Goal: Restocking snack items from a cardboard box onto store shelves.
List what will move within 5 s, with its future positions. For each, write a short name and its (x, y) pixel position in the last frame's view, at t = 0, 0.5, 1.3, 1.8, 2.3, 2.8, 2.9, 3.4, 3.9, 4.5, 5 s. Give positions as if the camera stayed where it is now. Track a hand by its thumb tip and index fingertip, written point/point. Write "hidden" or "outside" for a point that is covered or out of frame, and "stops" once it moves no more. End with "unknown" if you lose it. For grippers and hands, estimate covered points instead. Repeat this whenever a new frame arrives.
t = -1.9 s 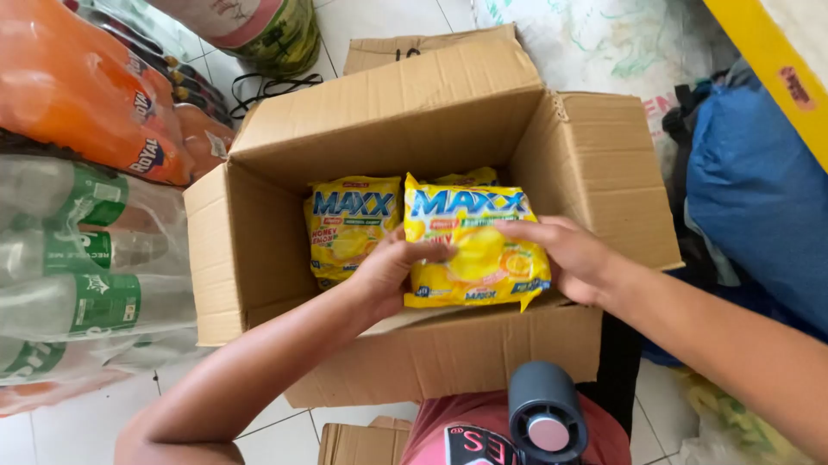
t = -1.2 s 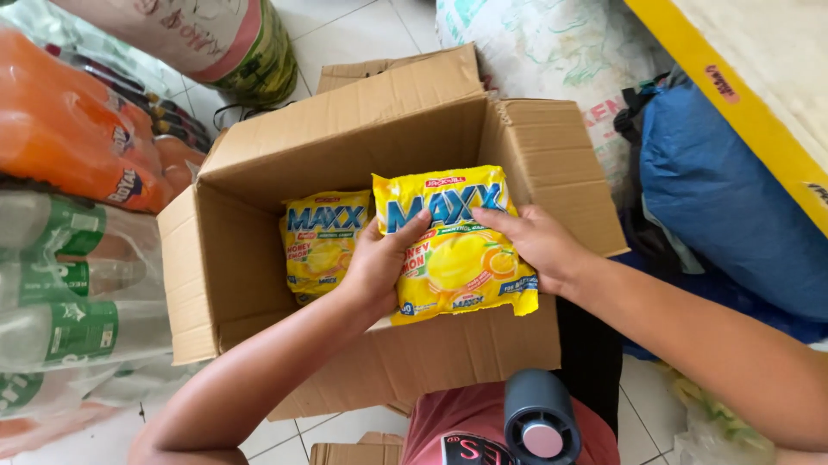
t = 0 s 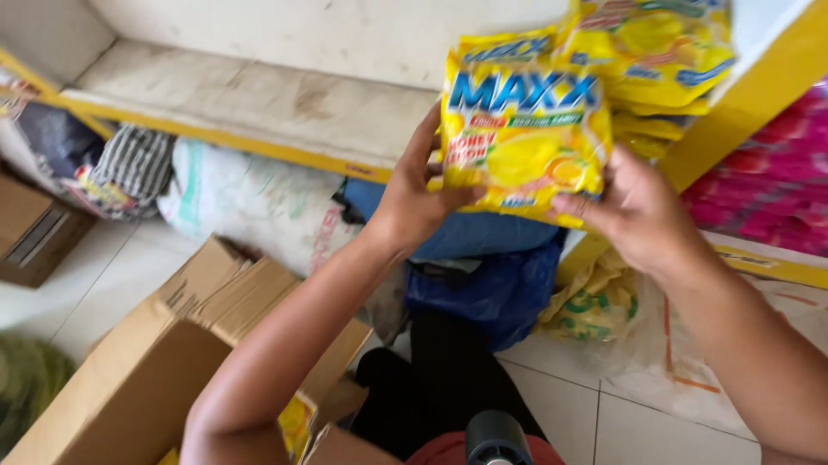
yellow Maxx candy bag: (524, 142) outside outside (637, 14) stops
yellow Maxx candy bag: hidden hidden hidden hidden (243, 435) (243, 435) (243, 435) (260, 396) (235, 412) (224, 426) (210, 411)
left hand: (483, 195)/(447, 103) (593, 45)/outside outside (526, 67)/outside (206, 291)/(203, 269) (209, 440)/(208, 441) (234, 430)/(235, 425) (280, 427)/(274, 401) (271, 442)/(254, 400) (230, 441)/(237, 411) (210, 430)/(226, 415)
right hand: (560, 199)/(563, 148) (686, 56)/outside (655, 62)/(695, 21) (557, 120)/(569, 65) (296, 267)/(271, 236) (240, 413)/(238, 397) (255, 402)/(245, 407) (279, 388)/(276, 384) (255, 377)/(242, 383) (242, 407)/(240, 389) (248, 376)/(257, 328)

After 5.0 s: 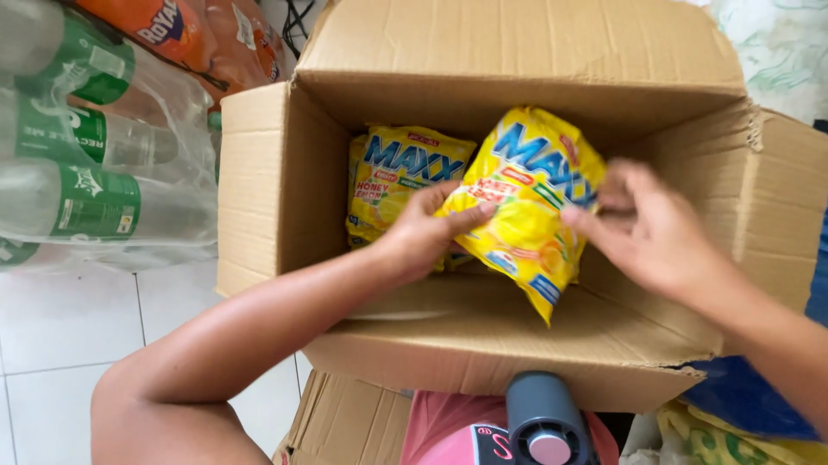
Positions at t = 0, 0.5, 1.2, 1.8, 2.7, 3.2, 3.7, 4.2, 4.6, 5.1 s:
yellow Maxx candy bag: (527, 207) (581, 199) outside outside outside outside outside stops
left hand: (489, 210)/(491, 202) (511, 228)/(524, 202) outside/(824, 226) outside outside outside outside outside outside outside
right hand: (574, 215)/(606, 173) (618, 263)/(608, 219) outside outside outside outside outside outside outside outside

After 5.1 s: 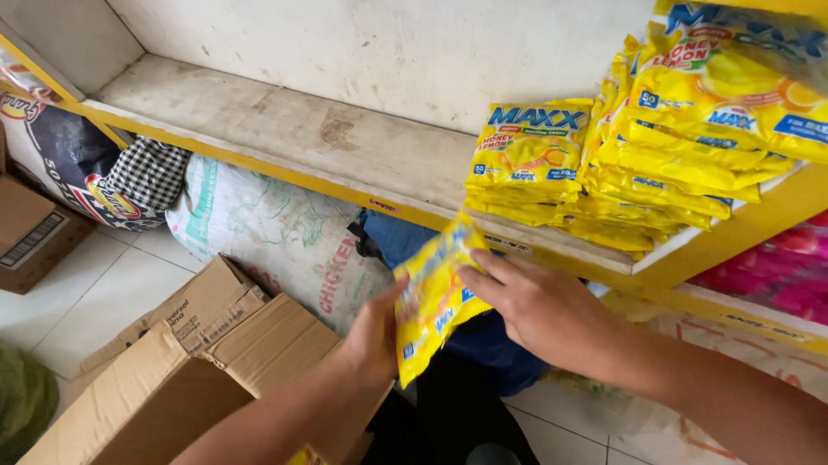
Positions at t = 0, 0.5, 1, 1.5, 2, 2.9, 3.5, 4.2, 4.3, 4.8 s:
yellow Maxx candy bag: (440, 294) (495, 269) (648, 98) (739, 72) (742, 84) (757, 68) (759, 69) (779, 57) (783, 59) (793, 50)
left hand: (402, 276)/(438, 281) (485, 292)/(472, 241) (608, 88)/(602, 51) (708, 39)/(706, 11) (682, 152)/(717, 77) (714, 141)/(750, 44) (684, 154)/(712, 71) (702, 165)/(732, 40) (701, 160)/(732, 40) (706, 153)/(741, 32)
right hand: (510, 298)/(466, 262) (595, 320)/(554, 277) (720, 183)/(717, 122) (802, 146)/(817, 80) (721, 175)/(774, 122) (731, 144)/(801, 87) (728, 144)/(795, 92) (716, 166)/(752, 110) (717, 163)/(757, 105) (715, 168)/(759, 104)

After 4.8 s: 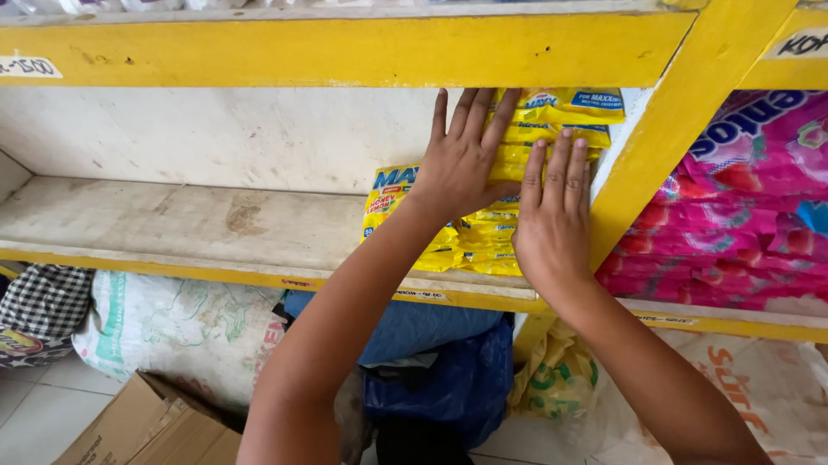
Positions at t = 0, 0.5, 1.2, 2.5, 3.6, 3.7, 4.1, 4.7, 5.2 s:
yellow Maxx candy bag: (550, 97) (521, 93) stops
yellow Maxx candy bag: hidden hidden outside (239, 435) outside outside (77, 464) (310, 220) (363, 183)
left hand: (525, 187)/(507, 88) (504, 205)/(478, 109) (160, 372)/(116, 337) outside outside outside outside (323, 258)/(311, 228) (363, 204)/(360, 186)
right hand: (536, 199)/(543, 142) (526, 199)/(546, 143) (273, 319)/(254, 274) outside/(236, 461) outside outside (219, 444)/(177, 433) (367, 262)/(345, 241) (385, 221)/(372, 195)

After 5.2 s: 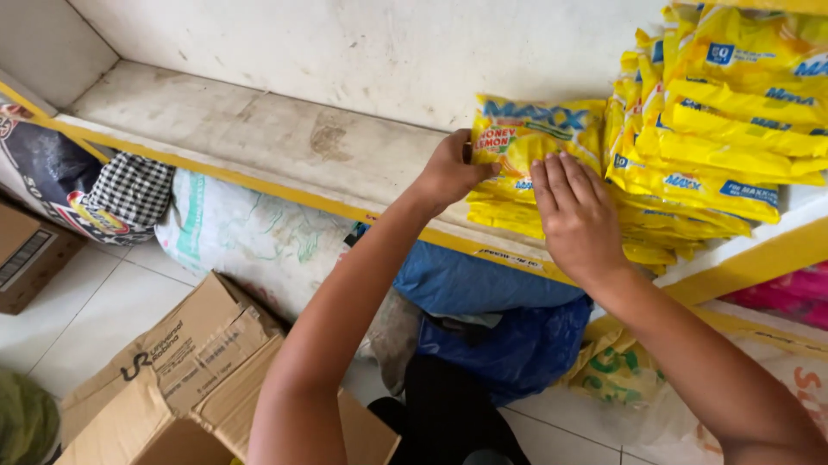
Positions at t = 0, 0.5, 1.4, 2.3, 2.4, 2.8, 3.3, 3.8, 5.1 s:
yellow Maxx candy bag: outside outside outside outside outside outside outside outside (452, 192)
left hand: (499, 168)/(496, 143) (499, 173)/(488, 129) (490, 193)/(439, 149) outside outside outside outside outside (431, 227)/(418, 212)
right hand: (546, 200)/(537, 164) (524, 207)/(545, 165) (507, 215)/(512, 175) outside outside outside outside outside (493, 237)/(477, 213)

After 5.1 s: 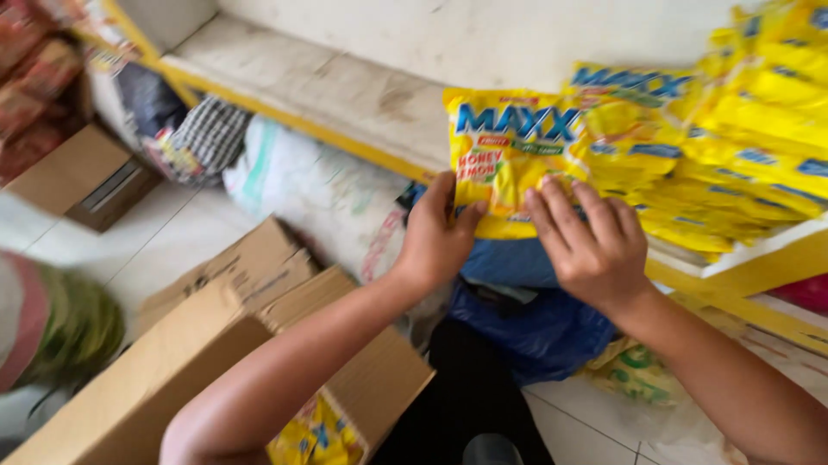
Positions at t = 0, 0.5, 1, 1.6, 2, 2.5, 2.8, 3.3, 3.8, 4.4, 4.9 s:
yellow Maxx candy bag: (517, 161) (612, 114) (618, 100) (624, 94) (624, 94) hidden hidden hidden hidden hidden hidden
yellow Maxx candy bag: outside outside outside outside outside outside outside (244, 455) (257, 445) (231, 452) (277, 335)
left hand: (483, 204)/(472, 189) (562, 137)/(557, 130) (561, 128)/(554, 107) (546, 131)/(528, 119) (438, 181)/(427, 167) (177, 370)/(174, 357) outside outside outside outside (276, 391)/(267, 358)
right hand: (545, 217)/(533, 192) (617, 161)/(616, 127) (594, 174)/(638, 123) (596, 175)/(609, 137) (495, 202)/(493, 167) (280, 359)/(250, 339) outside/(217, 456) (292, 457)/(280, 439) (275, 459)/(281, 444) (266, 449)/(264, 432) (353, 346)/(339, 323)

